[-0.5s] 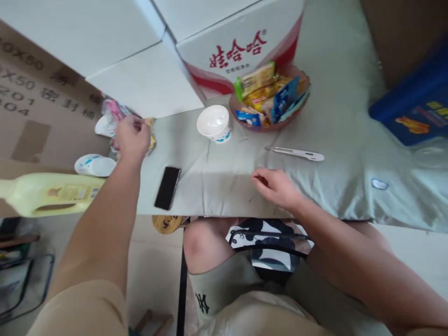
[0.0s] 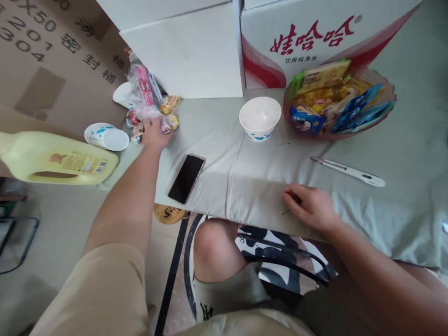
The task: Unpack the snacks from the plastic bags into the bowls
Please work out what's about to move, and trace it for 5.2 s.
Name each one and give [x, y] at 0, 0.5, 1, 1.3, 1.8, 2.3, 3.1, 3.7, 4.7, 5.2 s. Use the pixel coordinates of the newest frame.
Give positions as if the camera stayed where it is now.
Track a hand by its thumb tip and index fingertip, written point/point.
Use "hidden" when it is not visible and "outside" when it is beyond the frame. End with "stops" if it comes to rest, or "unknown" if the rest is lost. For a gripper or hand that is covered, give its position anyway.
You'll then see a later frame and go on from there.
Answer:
clear plastic snack bag: [158, 123] [237, 155] [363, 160] [315, 155] [299, 151] [315, 155] [290, 146] [293, 168] [308, 203] [299, 211]
red snack packets: hidden [235, 162] [334, 162] [301, 157] [292, 149] [304, 153] [280, 148] [292, 173] [302, 182] [301, 183]
white utility knife: [351, 172] [351, 172] [351, 172] [351, 172] [347, 160] [342, 162] [338, 162] [354, 167] stops
left hand: [179, 130]/[165, 121] [235, 171]/[235, 153] [339, 178]/[320, 150] [310, 152]/[290, 145] [283, 147]/[277, 146] [297, 162]/[286, 152] [292, 159]/[267, 135] [272, 154]/[267, 151] [288, 223]/[292, 226] [300, 177]/[286, 181]
right hand: [285, 195]/[284, 197] [299, 187]/[289, 178] [342, 170]/[335, 159] [315, 179]/[303, 165] [349, 172]/[347, 169] [347, 164]/[330, 175] [343, 169]/[332, 171] [325, 182]/[315, 175] [321, 212]/[311, 209] [297, 201]/[306, 171]

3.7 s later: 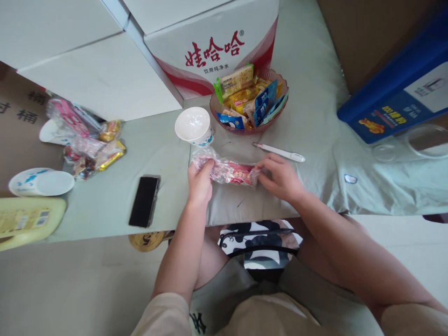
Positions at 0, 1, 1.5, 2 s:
clear plastic snack bag: [224, 170] [239, 194] [236, 201] [230, 194]
red snack packets: [234, 172] [245, 177] [245, 178] [253, 165]
left hand: [213, 160]/[209, 158] [233, 219]/[239, 219] [233, 176]/[228, 182] [206, 167]/[205, 173]
right hand: [260, 173]/[253, 168] [263, 198]/[259, 198] [246, 195]/[247, 166] [259, 177]/[247, 161]

